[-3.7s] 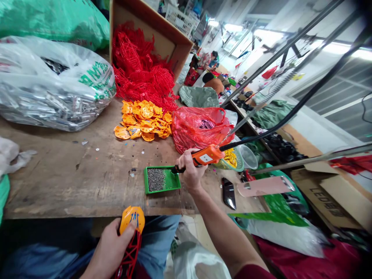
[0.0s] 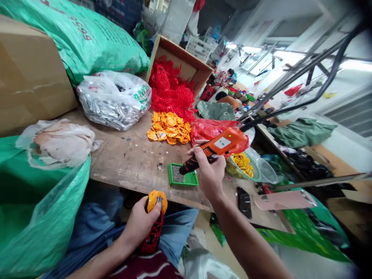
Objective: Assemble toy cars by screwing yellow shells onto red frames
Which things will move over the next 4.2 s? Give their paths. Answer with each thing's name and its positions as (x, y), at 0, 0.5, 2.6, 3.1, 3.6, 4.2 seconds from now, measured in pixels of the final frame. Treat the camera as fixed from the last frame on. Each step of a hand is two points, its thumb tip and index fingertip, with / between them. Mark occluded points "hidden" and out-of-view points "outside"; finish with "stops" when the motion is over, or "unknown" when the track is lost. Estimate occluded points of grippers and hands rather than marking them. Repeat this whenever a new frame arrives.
toy car with red frame and orange-yellow hood: (153, 222) (156, 226) (148, 218) (141, 217) (131, 204) (139, 201)
orange and black electric screwdriver: (212, 150) (208, 135) (193, 113) stops
left hand: (159, 203)/(158, 202) (159, 235)/(150, 231) (149, 231)/(139, 224) (146, 226)/(134, 224) (131, 195)/(129, 194) (141, 187)/(139, 188)
right hand: (197, 148)/(196, 146) (195, 139)/(199, 138) unknown

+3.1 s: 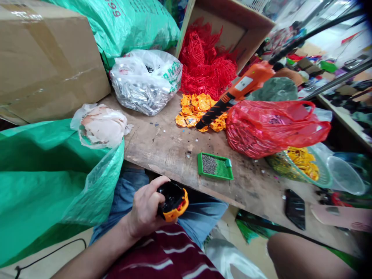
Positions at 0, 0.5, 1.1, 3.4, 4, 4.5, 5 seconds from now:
toy car with red frame and orange-yellow hood: (172, 201) (161, 187) (169, 185) hidden hidden (180, 175) (168, 175)
small yellow roof shell with blue markings: hidden hidden hidden hidden (220, 217) (197, 236) (191, 219)
left hand: (176, 210)/(165, 206) (162, 179)/(159, 177) (171, 171)/(168, 173) unknown

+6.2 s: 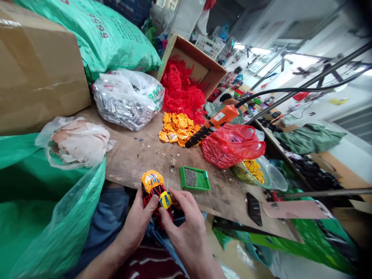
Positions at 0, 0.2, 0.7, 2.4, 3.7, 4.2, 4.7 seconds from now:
toy car with red frame and orange-yellow hood: (156, 196) (156, 196) (155, 200) (154, 204) stops
small yellow roof shell with blue markings: (166, 200) (163, 200) (161, 202) (175, 202) (159, 207) (157, 208) (158, 212)
left hand: (156, 193)/(155, 184) (154, 193)/(153, 183) (153, 194)/(153, 187) (152, 199)/(152, 190) (151, 200)/(152, 195) unknown
right hand: (167, 208)/(167, 191) (165, 208)/(164, 191) (162, 212)/(160, 197) (174, 212)/(176, 196) (158, 218)/(157, 200) (160, 216)/(155, 201) (156, 215)/(161, 195)

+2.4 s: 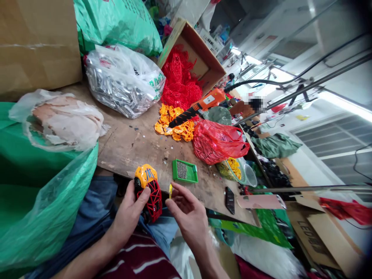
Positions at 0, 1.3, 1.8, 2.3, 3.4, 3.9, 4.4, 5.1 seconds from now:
toy car with red frame and orange-yellow hood: (149, 192) (146, 192) (145, 193) (146, 194) hidden hidden (161, 193) (159, 195)
small yellow roof shell with blue markings: (170, 191) (154, 196) (152, 196) (152, 200) hidden hidden (162, 194) (161, 195)
right hand: (170, 200)/(172, 185) (153, 206)/(152, 189) (155, 203)/(151, 190) (151, 203)/(156, 185) unknown

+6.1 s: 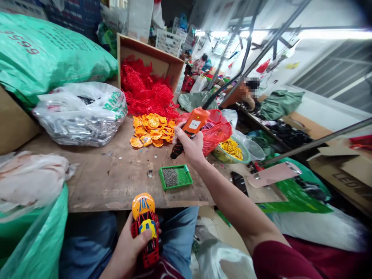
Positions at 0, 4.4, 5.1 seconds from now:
toy car with red frame and orange-yellow hood: (145, 229) (158, 222) (157, 220)
orange and black electric screwdriver: (189, 132) hidden (206, 191)
small yellow roof shell with blue markings: (148, 229) (161, 221) (161, 220)
left hand: (153, 228)/(148, 213) (165, 222)/(158, 204) (164, 220)/(158, 206)

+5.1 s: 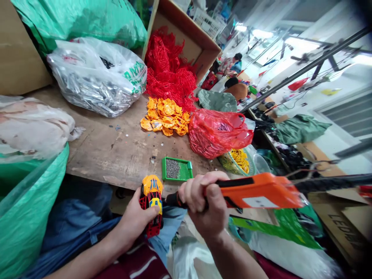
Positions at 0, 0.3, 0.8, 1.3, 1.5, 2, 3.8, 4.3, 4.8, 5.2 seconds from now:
orange and black electric screwdriver: (231, 193) (227, 160) (219, 151) (214, 149) (214, 149) (213, 148) hidden hidden (229, 229) (240, 223)
right hand: (208, 180)/(206, 188) (218, 148)/(217, 153) (210, 142)/(211, 144) (207, 141)/(207, 143) stops

